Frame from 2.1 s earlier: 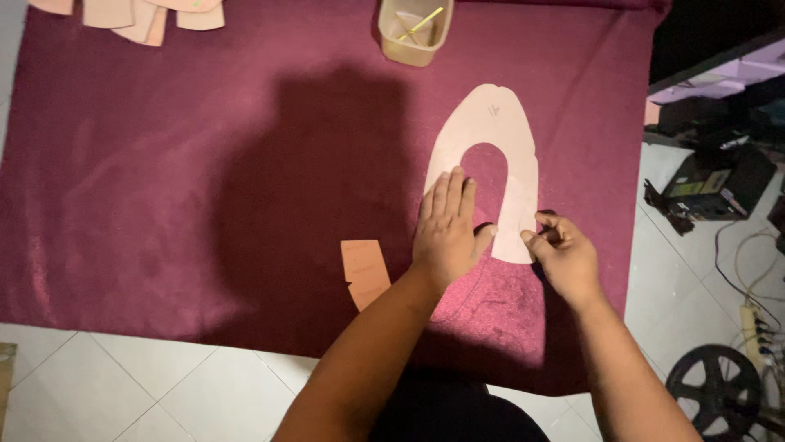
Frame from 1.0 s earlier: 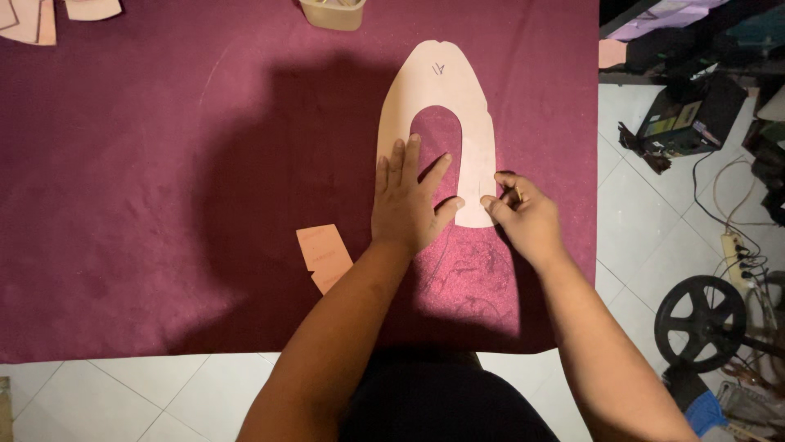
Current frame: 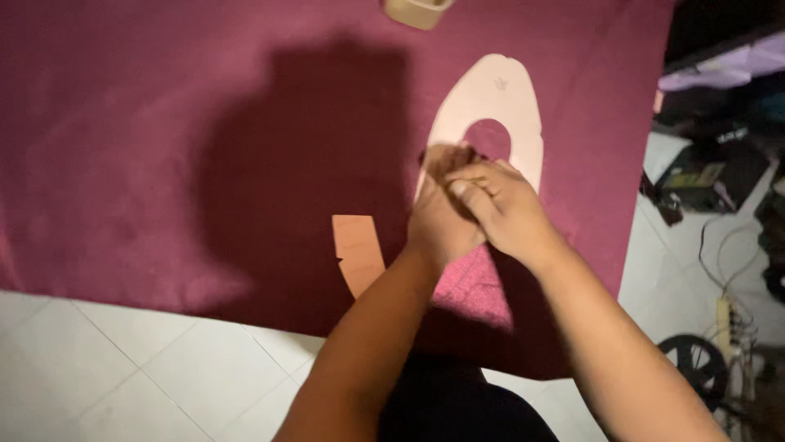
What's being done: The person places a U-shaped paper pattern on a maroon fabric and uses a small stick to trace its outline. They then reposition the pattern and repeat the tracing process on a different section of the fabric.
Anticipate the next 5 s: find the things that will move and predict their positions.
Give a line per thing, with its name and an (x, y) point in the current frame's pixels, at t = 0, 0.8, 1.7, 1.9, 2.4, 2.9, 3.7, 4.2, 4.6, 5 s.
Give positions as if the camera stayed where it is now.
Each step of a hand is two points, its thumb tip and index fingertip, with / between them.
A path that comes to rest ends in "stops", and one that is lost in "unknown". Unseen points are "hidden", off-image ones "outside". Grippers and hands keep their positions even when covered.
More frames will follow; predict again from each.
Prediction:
small gold tracing stick: (456, 180) (423, 188) (433, 163) (430, 163) (469, 85) (473, 72) (504, 43) (514, 53) (517, 56) (549, 77)
left hand: (495, 208)/(478, 157) (496, 208)/(464, 150) (492, 224)/(469, 178) (492, 228)/(473, 183) (495, 216)/(466, 151) (470, 203)/(493, 135) (438, 182)/(504, 126) (442, 175)/(477, 130) (445, 175)/(476, 128) (472, 210)/(508, 114)
right hand: (463, 187)/(455, 185) (428, 190)/(427, 188) (438, 167)/(435, 163) (435, 168)/(438, 167) (469, 94)/(466, 90) (480, 69)/(475, 69) (508, 41)/(509, 38) (525, 48)/(523, 47) (531, 53)/(530, 50) (548, 73)/(543, 74)

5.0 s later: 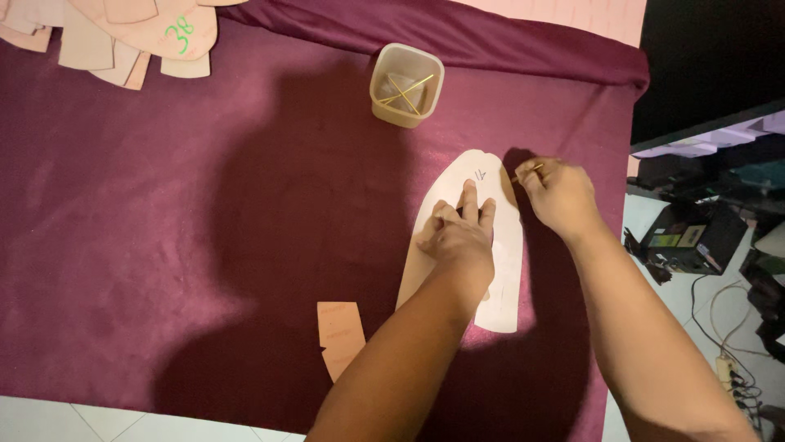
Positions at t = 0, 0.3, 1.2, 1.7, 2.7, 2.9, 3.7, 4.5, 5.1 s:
small gold tracing stick: (527, 172) (509, 161) (529, 221) (532, 298) (529, 323) (524, 338) (529, 333) (524, 342) (507, 337)
left hand: (457, 301)/(490, 203) (468, 304)/(501, 212) (483, 302)/(507, 209) (484, 300)/(507, 209) (491, 313)/(503, 219) stops
right hand: (526, 169)/(522, 168) (524, 163)/(516, 159) (545, 226)/(537, 223) (538, 301)/(533, 296) (538, 330)/(533, 323) (535, 345)/(532, 337) (540, 334)/(538, 329) (525, 348)/(523, 339) (511, 343)/(508, 337)

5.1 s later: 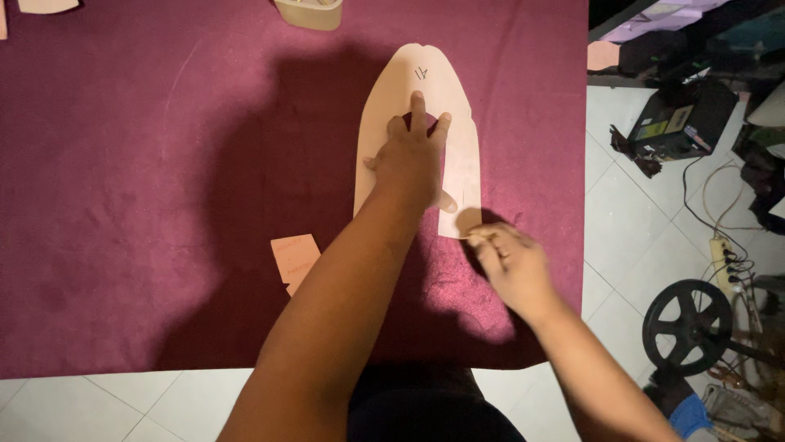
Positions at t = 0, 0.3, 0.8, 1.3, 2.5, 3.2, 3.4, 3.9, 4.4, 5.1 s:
small gold tracing stick: (471, 237) (462, 237) (464, 237) (449, 236) (454, 184) (453, 143) (456, 132) (437, 108) (447, 102) (403, 111)
left hand: (448, 213)/(451, 115) (446, 211)/(449, 115) (447, 214)/(442, 115) (442, 201)/(435, 117) (389, 172)/(387, 152) (382, 161)/(380, 152) (381, 152)/(375, 136) (377, 158)/(376, 148) (377, 158)/(375, 146) (373, 163)/(375, 146)
right hand: (475, 241)/(472, 237) (468, 241)/(465, 234) (473, 241)/(473, 235) (459, 243)/(457, 235) (458, 186)/(460, 187) (457, 149)/(463, 145) (457, 134)/(460, 136) (446, 103)/(446, 101) (448, 101)/(447, 101) (413, 110)/(409, 107)

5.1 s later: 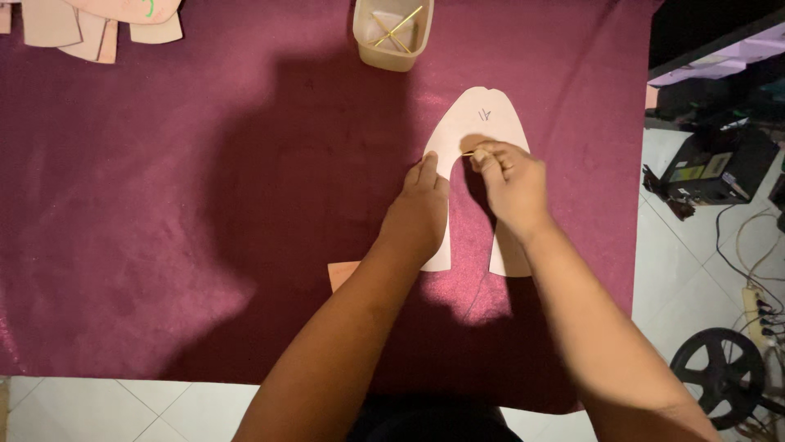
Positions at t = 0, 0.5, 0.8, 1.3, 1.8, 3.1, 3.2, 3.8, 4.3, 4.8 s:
small gold tracing stick: (470, 153) (468, 160) (458, 223) (458, 258) (458, 248) (440, 273) (423, 273) (422, 272) (440, 272) (444, 271)
left hand: (434, 200)/(436, 184) (435, 200)/(436, 191) (434, 202)/(437, 187) (440, 227)/(438, 186) (437, 234)/(437, 188) (434, 241)/(439, 194) (433, 237)/(438, 190) (428, 220)/(437, 193) (431, 236)/(438, 193) (434, 231)/(439, 192)
right hand: (480, 154)/(475, 150) (478, 168)/(469, 164) (466, 217)/(460, 223) (469, 256)/(463, 253) (472, 261)/(465, 254) (449, 276)/(444, 268) (435, 279)/(427, 268) (431, 276)/(426, 267) (451, 282)/(446, 273) (457, 278)/(452, 270)

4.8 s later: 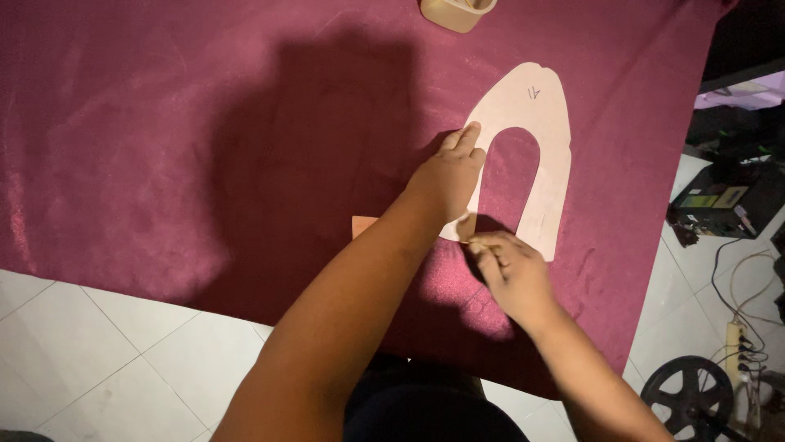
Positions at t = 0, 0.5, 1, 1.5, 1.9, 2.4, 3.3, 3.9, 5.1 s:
U-shaped paper pattern: (524, 112) (524, 112) (524, 112) (524, 112) (524, 112) (524, 112) (524, 112) (529, 99) (605, 273)
small gold tracing stick: (467, 242) (474, 242) (487, 196) (488, 190) (489, 189) (440, 229) (514, 166) (546, 258) (669, 292)
left hand: (462, 202)/(474, 163) (464, 195)/(475, 161) (462, 212)/(474, 166) (458, 209)/(473, 167) (494, 233)/(488, 228) (497, 259)/(489, 253) (471, 239)/(470, 211) (458, 206)/(457, 185) (511, 323)/(511, 279)
right hand: (480, 250)/(476, 242) (485, 251)/(482, 241) (499, 208)/(496, 200) (503, 191)/(497, 189) (494, 192)/(488, 190) (448, 233)/(441, 228) (530, 162)/(519, 160) (550, 272)/(541, 243) (654, 294)/(641, 291)

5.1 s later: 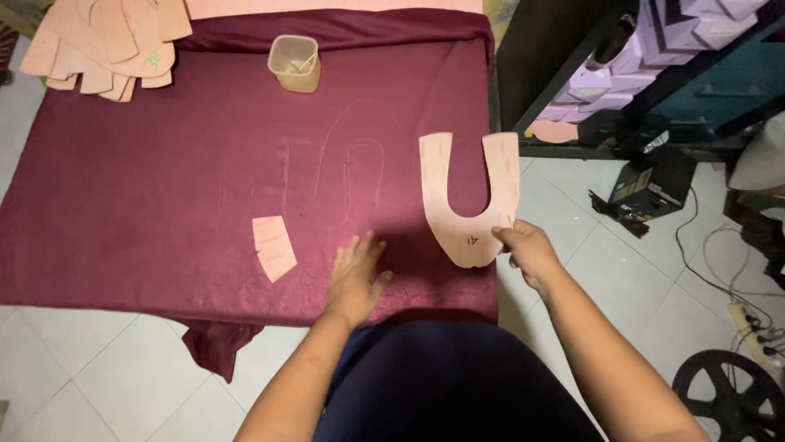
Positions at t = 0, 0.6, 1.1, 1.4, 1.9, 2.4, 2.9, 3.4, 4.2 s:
U-shaped paper pattern: (470, 228) (461, 242) (458, 242) (451, 241) (447, 239) (448, 239) (437, 239) stops
small gold tracing stick: (509, 223) (495, 236) (497, 237) (474, 250) (433, 270) (470, 238) hidden hidden hidden
left hand: (388, 274)/(381, 240) (399, 296)/(387, 267) (411, 298)/(400, 264) (407, 295)/(399, 267) outside outside (385, 303)/(337, 315) (369, 309)/(369, 329) (429, 330)/(440, 339)
right hand: (496, 226)/(494, 231) (479, 248)/(501, 224) (478, 249)/(501, 214) (458, 260)/(470, 240) (415, 273)/(425, 264) (457, 242)/(461, 231) (596, 245)/(592, 234) (557, 164)/(553, 158) (446, 32)/(444, 14)

